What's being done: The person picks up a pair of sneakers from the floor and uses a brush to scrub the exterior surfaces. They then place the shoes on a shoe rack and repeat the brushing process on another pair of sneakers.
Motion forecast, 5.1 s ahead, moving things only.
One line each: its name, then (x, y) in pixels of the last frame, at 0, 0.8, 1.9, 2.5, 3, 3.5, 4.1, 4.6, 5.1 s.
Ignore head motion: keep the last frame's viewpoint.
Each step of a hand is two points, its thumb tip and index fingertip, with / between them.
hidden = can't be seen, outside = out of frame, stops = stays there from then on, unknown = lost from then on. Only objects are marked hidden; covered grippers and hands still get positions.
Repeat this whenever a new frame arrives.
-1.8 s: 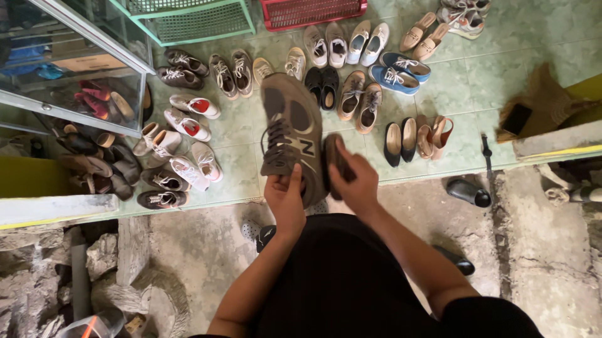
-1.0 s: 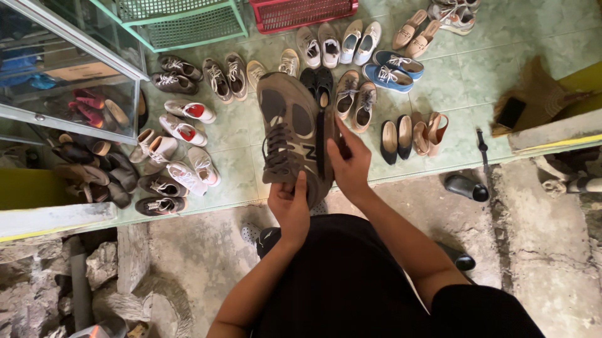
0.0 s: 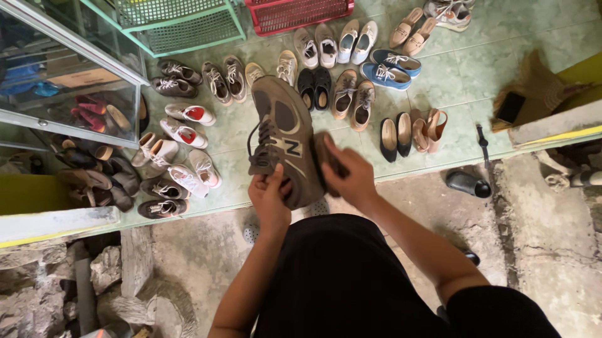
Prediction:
grey New Balance sneaker: (285, 141) (312, 159) (303, 157) (308, 170) (297, 182) (300, 178) (286, 169) (292, 165) (291, 166)
wooden shoe brush: (326, 162) (348, 151) (360, 173) (352, 174) (340, 171) (341, 169) (337, 169) (320, 181) (320, 179)
left hand: (278, 166)/(276, 165) (289, 173)/(291, 173) (275, 161)/(288, 163) (319, 189)/(310, 189) (282, 168)/(287, 188) (307, 186)/(305, 171) (314, 176)/(305, 172) (314, 188)/(311, 172) (315, 192)/(314, 174)
right hand: (325, 168)/(328, 138) (345, 169)/(341, 145) (376, 164)/(354, 166) (367, 165)/(335, 160) (350, 172)/(337, 158) (348, 184)/(346, 144) (335, 188)/(343, 148) (321, 203)/(317, 165) (322, 200)/(318, 163)

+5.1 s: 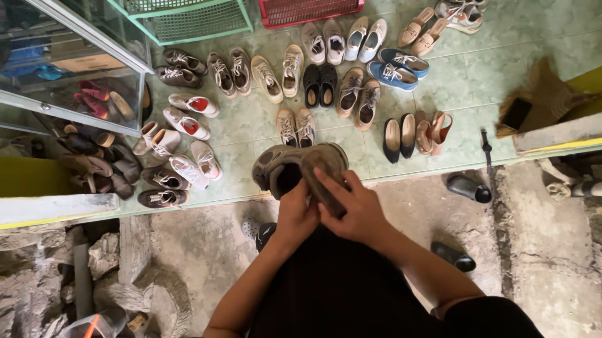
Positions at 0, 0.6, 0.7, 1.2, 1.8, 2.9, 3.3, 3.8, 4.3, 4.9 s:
grey New Balance sneaker: (294, 167) (295, 180) (297, 184) (299, 181) (302, 182) (309, 188) (308, 190) (310, 186) (308, 195) (308, 194)
wooden shoe brush: (324, 183) (331, 180) (330, 179) (324, 176) (338, 173) (351, 166) (341, 187) (337, 201) (346, 180) (339, 183)
left hand: (317, 194)/(317, 177) (274, 167)/(281, 173) (274, 166)/(279, 184) (273, 178)/(266, 196) (285, 191)/(270, 204) (294, 204)/(273, 213) (290, 202)/(268, 212) (299, 201)/(273, 207) (304, 205)/(283, 211) (307, 197)/(284, 208)
right hand: (325, 204)/(323, 167) (337, 196)/(333, 161) (337, 197)/(335, 162) (325, 199)/(323, 164) (339, 193)/(342, 158) (350, 182)/(353, 149) (344, 207)/(343, 173) (338, 222)/(340, 191) (345, 195)/(349, 164) (337, 197)/(343, 165)

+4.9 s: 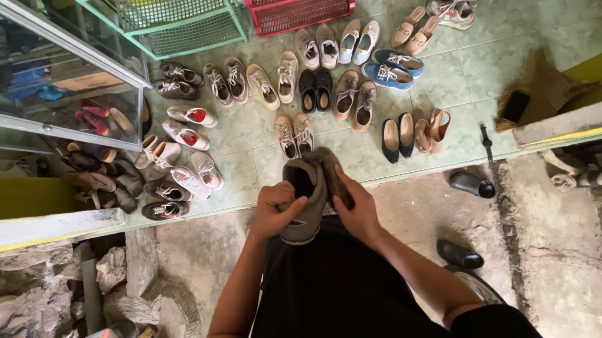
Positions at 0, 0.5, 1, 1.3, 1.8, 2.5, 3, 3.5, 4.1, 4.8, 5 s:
grey New Balance sneaker: (306, 195) (306, 186) (310, 184) (305, 187) (308, 179) (312, 184) (304, 174) (273, 172) (281, 169) (295, 165) (292, 163)
wooden shoe brush: (337, 183) (320, 204) (315, 214) (337, 175) (321, 215) (339, 168) (360, 157) (318, 183) (337, 178) (325, 160) (315, 182)
left hand: (305, 199)/(283, 211) (288, 184)/(279, 200) (290, 185)/(285, 200) (286, 183)/(274, 202) (277, 177)/(284, 187) (306, 194)/(307, 178) (295, 174)/(296, 164) (220, 162)/(243, 147) (222, 159)/(243, 146) (284, 174)/(296, 169) (286, 180)/(296, 181)
right hand: (335, 198)/(339, 165) (325, 222)/(319, 187) (321, 238)/(311, 205) (337, 195)/(340, 162) (326, 238)/(318, 207) (352, 175)/(340, 162) (373, 163)/(372, 138) (317, 204)/(323, 165) (334, 193)/(339, 160) (321, 182)/(327, 145) (320, 203)/(309, 170)

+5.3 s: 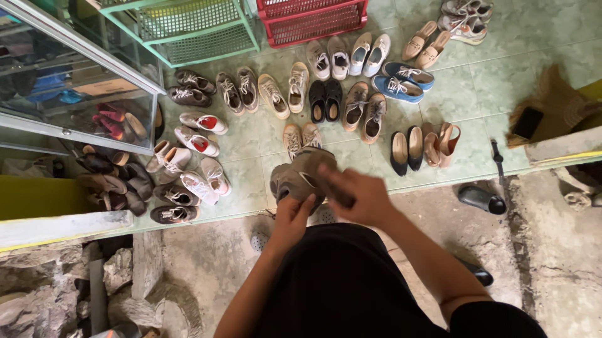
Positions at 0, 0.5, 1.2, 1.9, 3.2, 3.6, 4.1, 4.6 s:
grey New Balance sneaker: (299, 177) (295, 179) (303, 173) (295, 165) (229, 174) (201, 189) (181, 210) (171, 229)
wooden shoe brush: (329, 180) (332, 178) (338, 192) (348, 200) (237, 179) (248, 208) (252, 215) (211, 220)
left hand: (312, 199)/(317, 198) (317, 202)/(320, 197) (281, 180)/(297, 177) (260, 171)/(277, 162) (207, 188)/(225, 175) (162, 198)/(178, 187) (174, 217)/(176, 207) (189, 267)/(186, 257)
right hand: (330, 202)/(322, 166) (332, 200)/(327, 165) (335, 210)/(339, 173) (343, 218)/(346, 185) (233, 205)/(228, 165) (247, 227)/(240, 196) (256, 222)/(255, 201) (192, 235)/(211, 220)

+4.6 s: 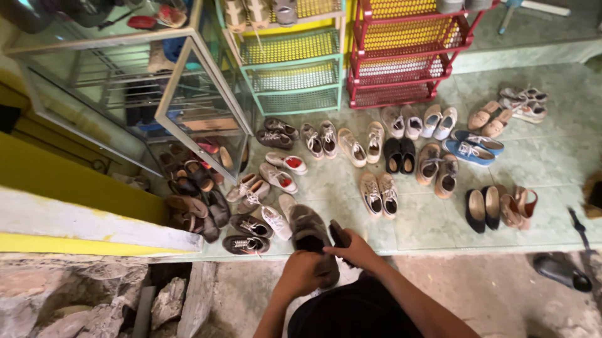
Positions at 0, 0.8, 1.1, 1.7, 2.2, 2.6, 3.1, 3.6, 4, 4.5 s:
grey New Balance sneaker: (311, 240) (309, 181) (313, 140) (319, 26) outside outside outside outside stops
wooden shoe brush: (340, 239) (338, 192) (339, 163) (344, 79) (334, 34) (325, 31) (323, 34) (340, 61) (328, 110) (321, 139)
left hand: (328, 280)/(324, 269) (323, 239)/(322, 230) (321, 201)/(322, 186) (324, 92)/(326, 77) (315, 47)/(314, 30) (317, 53)/(310, 34) (315, 54)/(309, 34) (307, 82)/(304, 71) (302, 114)/(300, 106) (281, 152)/(279, 143)
right hand: (326, 250)/(336, 241) (326, 201)/(336, 190) (328, 167)/(337, 159) (332, 81)/(342, 76) (323, 37)/(333, 32) (316, 35)/(327, 28) (314, 38)/(324, 33) (328, 62)/(338, 64) (317, 113)/(324, 114) (308, 143)/(316, 141)

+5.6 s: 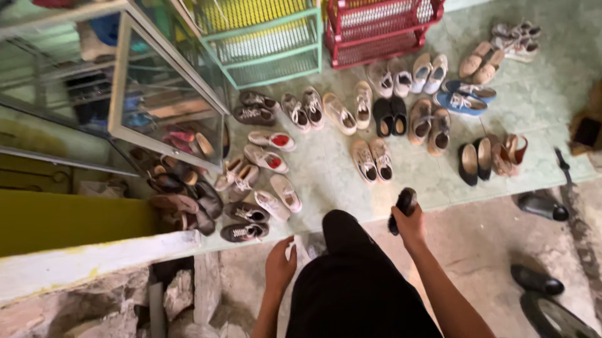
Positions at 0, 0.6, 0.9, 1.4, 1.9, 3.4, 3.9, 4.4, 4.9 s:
wooden shoe brush: (402, 209) (422, 208) (429, 197) (433, 186) (412, 197) (285, 205) (285, 191) stops
left hand: (295, 247)/(292, 237) (338, 230)/(334, 230) (355, 219)/(346, 230) (380, 223)/(377, 223) (369, 229)/(366, 228) (270, 231)/(270, 230) (273, 205)/(272, 203) (270, 192)/(270, 189) (271, 195)/(270, 193)
right hand: (393, 208)/(401, 205) (418, 199)/(419, 204) (426, 188)/(425, 193) (433, 185)/(428, 179) (416, 202)/(406, 189) (279, 212)/(280, 203) (287, 195)/(287, 189) (291, 191)/(291, 187) (287, 187)/(287, 185)

